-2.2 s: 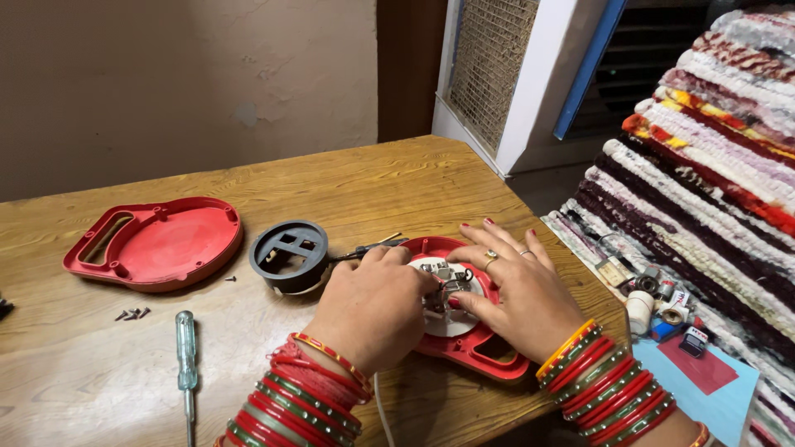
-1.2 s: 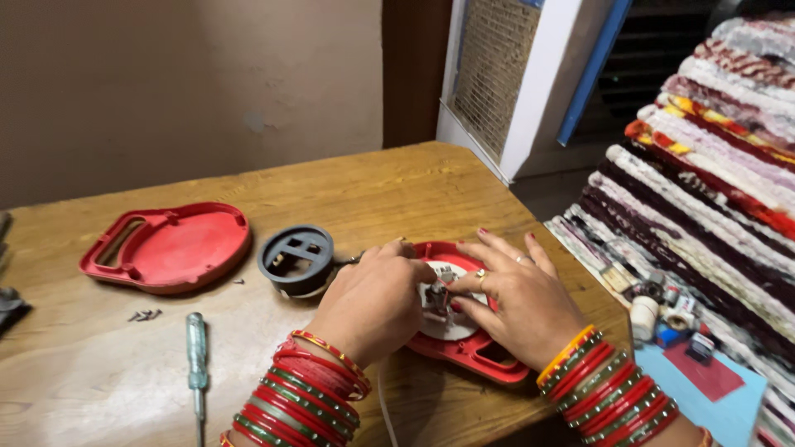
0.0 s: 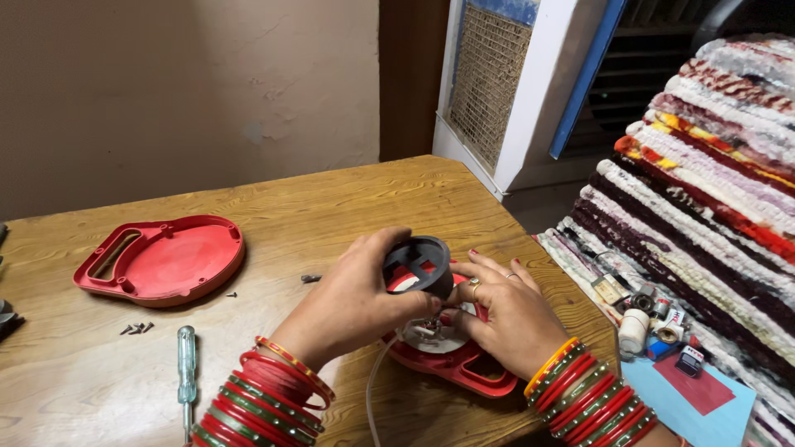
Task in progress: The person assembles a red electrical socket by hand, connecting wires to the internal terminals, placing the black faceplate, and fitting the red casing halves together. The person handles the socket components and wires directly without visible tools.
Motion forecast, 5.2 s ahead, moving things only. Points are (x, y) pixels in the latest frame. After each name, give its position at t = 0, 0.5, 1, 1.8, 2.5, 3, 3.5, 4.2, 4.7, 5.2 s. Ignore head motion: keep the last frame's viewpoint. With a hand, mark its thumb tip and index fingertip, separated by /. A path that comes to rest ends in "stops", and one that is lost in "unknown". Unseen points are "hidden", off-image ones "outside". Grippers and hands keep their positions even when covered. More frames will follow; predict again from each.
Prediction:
black round socket faceplate: (416, 267) (419, 274) (407, 264) (424, 280) (425, 285) (422, 289) (426, 292) (429, 293) stops
left hand: (428, 304)/(399, 231) (429, 309)/(404, 239) (414, 299)/(388, 237) (426, 320)/(407, 226) (440, 308)/(414, 243) (431, 321)/(414, 247) (431, 326)/(428, 249) (428, 334)/(433, 252) stops
right hand: (448, 321)/(441, 306) (461, 320)/(454, 310) (455, 322)/(444, 306) (463, 318)/(452, 255) (461, 321)/(460, 252) (457, 315)/(449, 274) (464, 323)/(451, 280) (474, 303)/(463, 296) (481, 300)/(467, 301) (472, 289)/(461, 294)

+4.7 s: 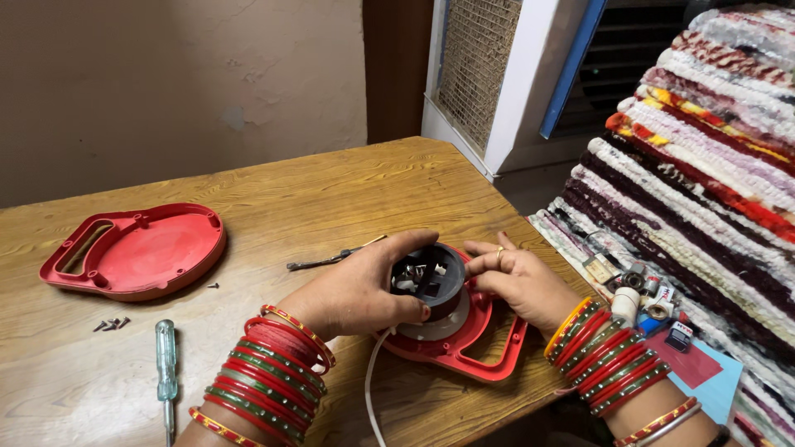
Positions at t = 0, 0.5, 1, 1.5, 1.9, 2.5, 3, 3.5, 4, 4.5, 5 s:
white power cord: (368, 387) (368, 387) (368, 387) (368, 387) (368, 387) (347, 390) (337, 390) (334, 390) (334, 394) (337, 374) (337, 374)
left hand: (421, 317)/(430, 237) (424, 315)/(431, 237) (424, 317)/(419, 243) (431, 313)/(422, 235) (384, 277)/(378, 263) (387, 320)/(376, 319) (374, 324)/(376, 314) (379, 324)/(377, 315) (378, 325)/(378, 315) (377, 266)/(373, 266) (385, 272)/(387, 266)
right hand: (477, 283)/(462, 284) (467, 272)/(456, 277) (456, 289)/(451, 239) (444, 306)/(431, 241) (445, 309)/(433, 247) (446, 309)/(430, 243) (448, 317)/(421, 240) (440, 315)/(416, 244) (437, 315)/(415, 245) (433, 315)/(411, 243) (435, 316)/(421, 236)

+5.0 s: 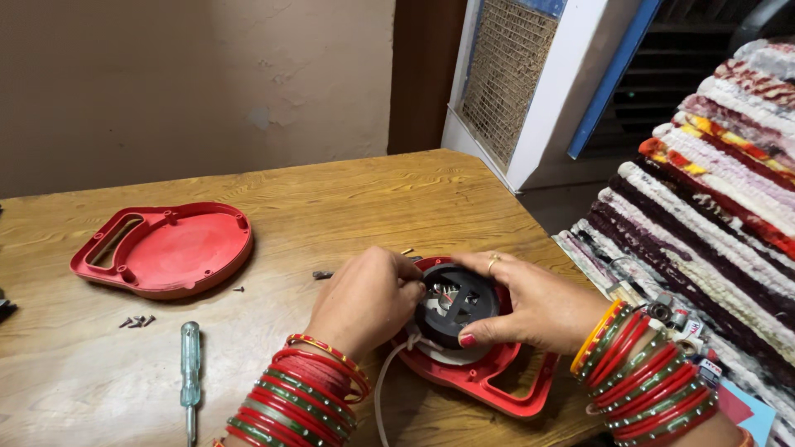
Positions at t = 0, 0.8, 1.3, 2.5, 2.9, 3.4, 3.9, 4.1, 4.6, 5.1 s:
black round socket faceplate: (456, 304) (458, 301) (472, 305) (482, 304) (486, 304) (458, 296) (451, 297) stops
red casing half with white socket insert: (470, 344) (470, 344) (470, 344) (485, 341) (485, 341) (462, 337) stops
left hand: (415, 289)/(415, 283) (417, 285)/(415, 280) (462, 263)/(429, 234) (490, 338)/(469, 282) (493, 339)/(474, 280) (478, 334)/(449, 239) (457, 344)/(430, 244) (459, 340)/(429, 235) (438, 340)/(424, 240) (440, 344)/(431, 248)
right hand: (465, 339)/(451, 254) (466, 339)/(456, 262) (507, 262)/(489, 247) (502, 291)/(475, 267) (501, 290)/(478, 266) (470, 285)/(452, 255) (467, 322)/(443, 258) (471, 343)/(445, 255) (459, 346)/(438, 260) (460, 346)/(441, 265)

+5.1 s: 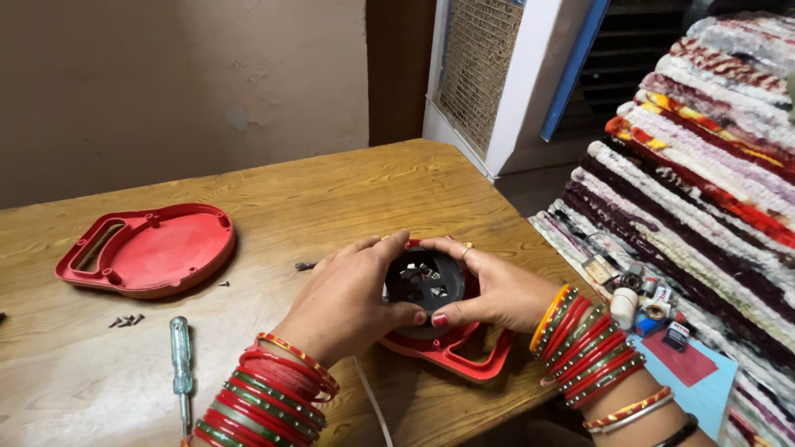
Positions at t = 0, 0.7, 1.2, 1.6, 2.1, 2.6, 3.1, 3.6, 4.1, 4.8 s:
black round socket faceplate: (424, 282) (425, 284) (424, 284) (423, 284) (424, 282) (424, 281) (425, 281) (425, 284) (422, 284) (393, 279)
red casing half with white socket insert: (440, 318) (440, 318) (440, 318) (440, 318) (440, 318) (440, 318) (440, 318) (440, 318) (440, 318) (407, 307)
white power cord: (370, 395) (370, 395) (348, 363) (353, 365) (350, 373) (341, 374) (343, 376) (340, 396) stops
left hand: (417, 319)/(405, 232) (350, 270)/(342, 268) (367, 304)/(359, 289) (341, 296)/(342, 297) (361, 329)/(348, 313) (349, 327)/(350, 318) (358, 333)/(351, 316) (401, 267)/(382, 231) (424, 308)/(407, 244) (395, 293)/(380, 259)
right hand: (436, 321)/(417, 249) (440, 322)/(418, 248) (437, 320)/(417, 249) (434, 319)/(417, 247) (438, 316)/(417, 245) (441, 316)/(417, 244) (442, 315)/(418, 244) (441, 317)/(416, 247) (438, 322)/(413, 249) (412, 310)/(388, 238)

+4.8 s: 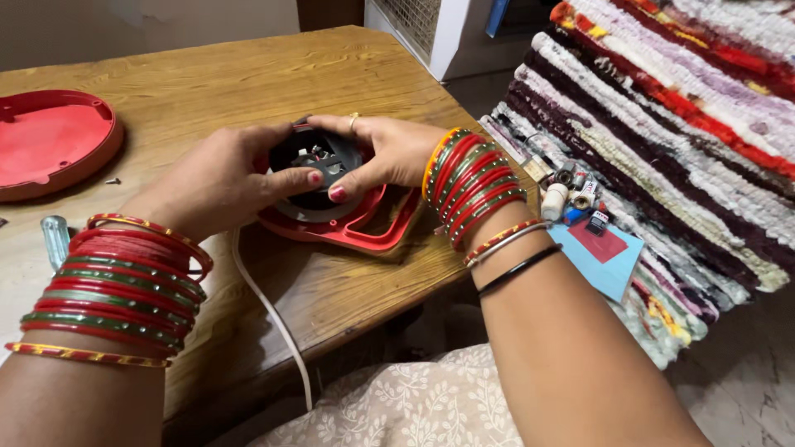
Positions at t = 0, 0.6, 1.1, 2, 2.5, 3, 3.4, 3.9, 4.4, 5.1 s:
black round socket faceplate: (314, 165) (314, 165) (249, 172) (99, 193) (88, 210) (105, 206) (90, 190) (103, 194) (109, 192) (120, 187)
red casing half with white socket insert: (335, 199) (334, 198) (276, 203) (133, 222) (132, 237) (136, 231) (162, 228) (177, 231) (180, 227) (183, 226)
left hand: (317, 179)/(301, 147) (311, 178)/(298, 131) (250, 185)/(218, 144) (51, 185)/(45, 166) (42, 205)/(26, 168) (4, 177)/outside (132, 212)/(59, 165) (142, 230)/(82, 150) (146, 222)/(76, 137) (148, 216)/(96, 152)
right hand: (338, 198)/(309, 123) (334, 192)/(293, 122) (285, 201)/(236, 137) (134, 210)/(64, 153) (123, 209)/(82, 151) (100, 196)/(110, 148) (200, 241)/(177, 165) (200, 239)/(194, 170) (201, 233)/(192, 168) (210, 230)/(188, 171)

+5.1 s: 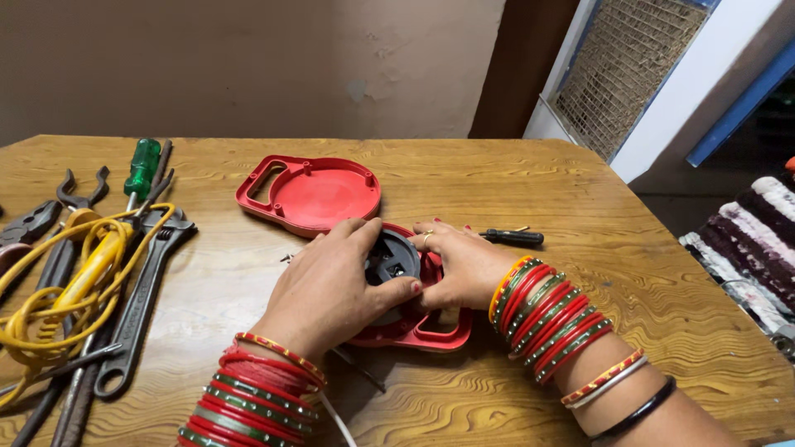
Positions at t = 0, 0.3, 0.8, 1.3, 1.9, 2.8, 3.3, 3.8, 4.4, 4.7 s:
black round socket faceplate: (390, 260) (389, 261) (389, 262) (379, 263) (395, 259) (427, 262) stops
red casing half with white socket insert: (404, 294) (402, 295) (402, 293) (397, 293) (412, 287) (439, 289) stops
left hand: (409, 290)/(377, 226) (410, 287)/(378, 221) (409, 290)/(375, 221) (335, 241)/(322, 249) (352, 232)/(337, 245) (404, 226)/(376, 236) (414, 220)/(390, 220) (413, 240)/(396, 231) stops
right hand: (423, 305)/(410, 245) (423, 299)/(411, 250) (419, 304)/(410, 243) (417, 310)/(411, 240) (440, 280)/(419, 226) (429, 267)/(428, 224) (421, 284)/(428, 218) stops

